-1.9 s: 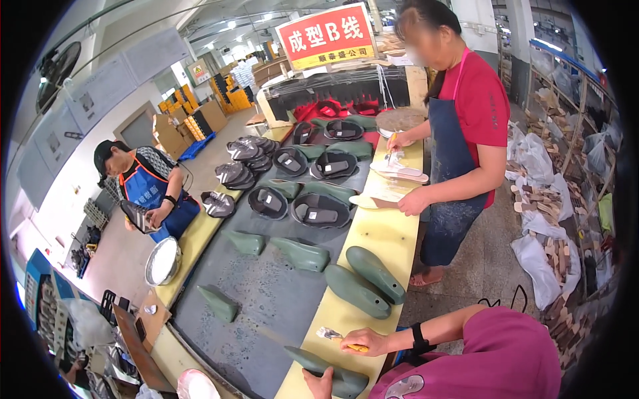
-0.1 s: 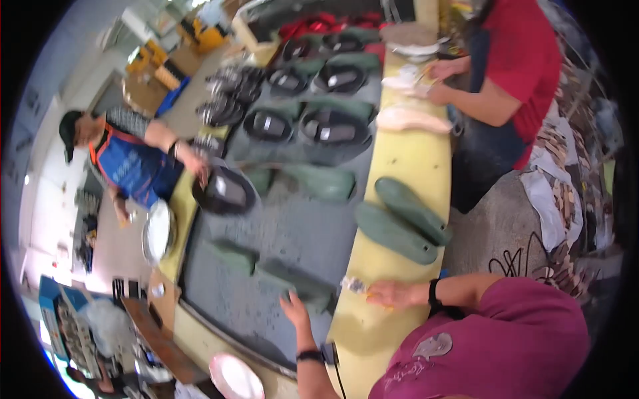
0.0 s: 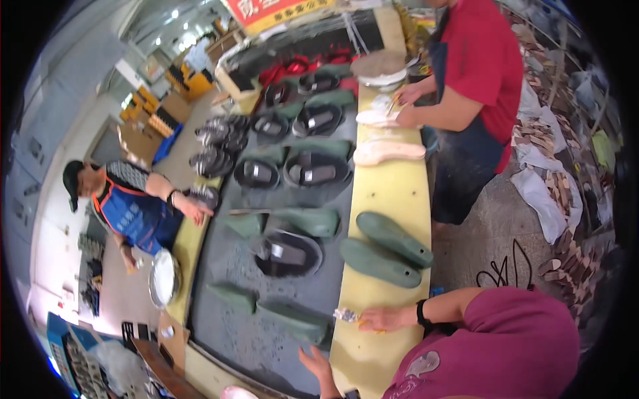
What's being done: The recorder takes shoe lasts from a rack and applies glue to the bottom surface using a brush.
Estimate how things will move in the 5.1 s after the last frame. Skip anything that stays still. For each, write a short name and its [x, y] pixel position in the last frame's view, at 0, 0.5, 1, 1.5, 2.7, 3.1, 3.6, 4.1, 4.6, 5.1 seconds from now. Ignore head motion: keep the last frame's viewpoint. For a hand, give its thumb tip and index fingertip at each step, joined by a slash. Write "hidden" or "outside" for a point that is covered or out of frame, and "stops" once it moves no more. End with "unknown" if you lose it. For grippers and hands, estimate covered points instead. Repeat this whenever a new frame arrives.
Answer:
yellow-handled glue brush: [355, 319] [369, 271] [396, 229] [371, 259] [355, 324] [358, 323] [361, 323] [366, 316] [351, 361] [358, 331]
green shoe last: [378, 263] [378, 263] [378, 263] [371, 301] [347, 369] [351, 372] [349, 370] [357, 377] outside outside
green shoe last: [393, 238] [393, 238] [387, 232] [365, 269] [355, 331] [359, 329] stops
left hand: [313, 347]/[299, 348] [339, 365]/[320, 365] [344, 362]/[323, 362] [342, 360]/[321, 360] [335, 358]/[322, 364] [342, 363]/[325, 364] [344, 362]/[331, 364] [348, 359]/[329, 358] [378, 386]/[353, 373] [350, 381]/[333, 374]
right hand: [373, 329]/[362, 328] [382, 297]/[375, 290] [398, 246]/[390, 234] [381, 275]/[370, 270] [365, 339]/[357, 334] [368, 338]/[359, 333] [372, 337]/[363, 332] [375, 331]/[368, 327] [353, 357]/[355, 360] [375, 338]/[366, 336]

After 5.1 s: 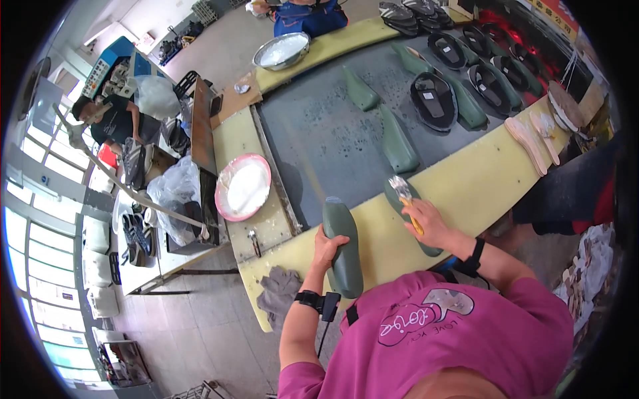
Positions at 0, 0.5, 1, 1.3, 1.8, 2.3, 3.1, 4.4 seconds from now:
yellow-handled glue brush: [407, 203] [416, 201] [420, 206] [417, 207] [413, 201] [435, 186] [404, 195] [301, 217]
green shoe last: [342, 246] [336, 224] [308, 152] [292, 126] [301, 126] stops
green shoe last: [412, 214] [412, 214] [412, 214] [412, 214] [402, 205] [381, 222] [353, 222] [330, 176]
left hand: [347, 238]/[338, 222] [367, 268]/[360, 243] [337, 190]/[325, 165] [311, 153]/[302, 135] [377, 212]/[367, 202] [371, 225]/[363, 211] [351, 232]/[355, 215] [284, 285]/[265, 280]
right hand: [409, 222]/[408, 213] [421, 224]/[418, 215] [424, 232]/[422, 223] [421, 234]/[418, 223] [406, 223]/[408, 213] [429, 194]/[427, 188] [401, 194]/[401, 200] [318, 228]/[310, 221]

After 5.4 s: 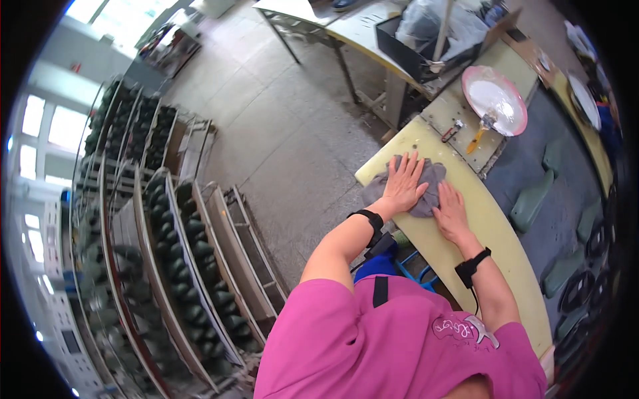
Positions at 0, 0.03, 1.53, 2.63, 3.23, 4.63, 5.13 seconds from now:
green shoe last: hidden hidden [205, 305] [262, 332] [310, 276] [523, 297] [524, 309]
green shoe last: hidden hidden hidden hidden hidden [396, 285] [496, 275]
left hand: [423, 187]/[418, 161] [420, 190]/[415, 164] [207, 294]/[213, 305] [242, 342]/[256, 333] [203, 336]/[199, 330] [352, 305]/[362, 272] [446, 285]/[454, 248]
right hand: [434, 208]/[440, 183] [438, 213]/[443, 189] [282, 281]/[283, 274] [308, 315]/[297, 297] [332, 282]/[340, 281] [490, 307]/[516, 292] [491, 306]/[502, 297]

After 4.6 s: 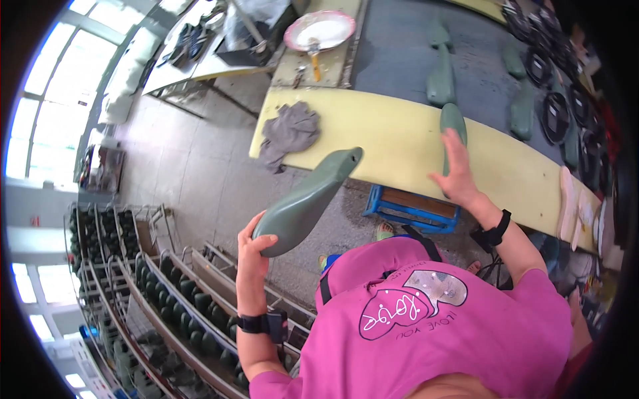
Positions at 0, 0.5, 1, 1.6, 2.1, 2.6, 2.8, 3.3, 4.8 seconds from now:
green shoe last: [453, 135] [502, 157] stops
green shoe last: [305, 202] [426, 145] hidden hidden hidden hidden hidden hidden [466, 142]
green shoe last: hidden hidden hidden [240, 346] [238, 352] [227, 322] [246, 308] [260, 262] [396, 132]
left hand: [273, 237]/[272, 210] [343, 172]/[332, 144] [241, 333]/[240, 332] [235, 346]/[243, 352] [238, 353]/[243, 354] [238, 342]/[243, 335] [242, 331]/[252, 325] [232, 337]/[224, 335] [246, 163]/[245, 157]
right hand: [435, 171]/[442, 137] [445, 173]/[450, 159] [461, 104]/[467, 90] [293, 220]/[287, 215] [278, 264]/[273, 262] [252, 284]/[222, 288] [262, 283]/[235, 289] [263, 255]/[273, 252] [389, 163]/[394, 140]

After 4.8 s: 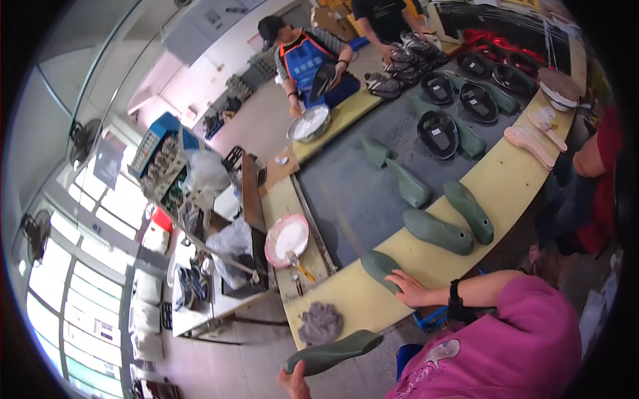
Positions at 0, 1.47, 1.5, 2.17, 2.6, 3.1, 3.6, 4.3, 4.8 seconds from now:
yellow-handled glue brush: [301, 266] [301, 266] [301, 266] [300, 263] [301, 253] [357, 233] [385, 239] [382, 266] [381, 258]
green shoe last: [334, 353] [356, 278] [356, 279] [348, 289] [346, 286] [346, 287] [339, 249] [342, 190] [348, 184]
left hand: [299, 363]/[296, 360] [373, 293]/[354, 282] [369, 295]/[352, 283] [365, 283]/[348, 286] [364, 284]/[346, 285] [354, 296]/[354, 281] [344, 255]/[346, 248] [348, 188]/[337, 188] [370, 262]/[359, 257]
right hand: [398, 293]/[388, 276] [384, 279]/[379, 269] [381, 273]/[377, 265] [317, 264]/[305, 267] [313, 257]/[310, 257] [363, 239]/[361, 242] [384, 256]/[384, 248] [379, 295]/[380, 281] [380, 281]/[381, 269]

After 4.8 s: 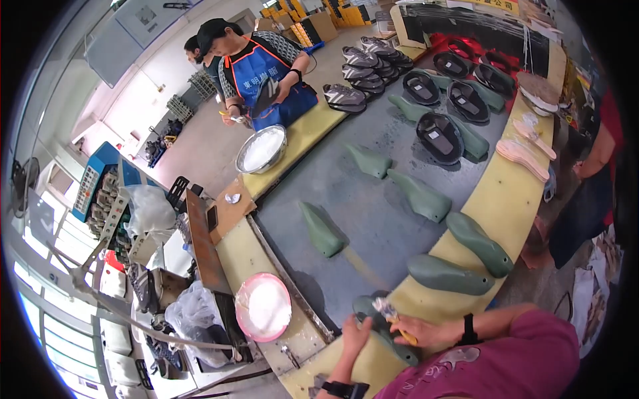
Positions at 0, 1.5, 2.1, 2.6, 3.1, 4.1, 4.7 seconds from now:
yellow-handled glue brush: [395, 321] [436, 275] [467, 265] [467, 263] [452, 273] [443, 279] [434, 287]
green shoe last: [383, 329] [394, 319] [347, 254] [350, 225] [388, 253] [447, 259] [447, 259]
left hand: [372, 317]/[356, 311] [377, 317]/[380, 305] [356, 237]/[359, 236] [347, 229]/[343, 228] [347, 268]/[341, 268] [360, 323]/[343, 315] [366, 325]/[348, 316]
right hand: [396, 342]/[394, 330] [435, 287]/[436, 281] [478, 281]/[474, 275] [470, 285]/[468, 279] [448, 291]/[447, 285] [435, 295]/[433, 288] [429, 302]/[426, 295]

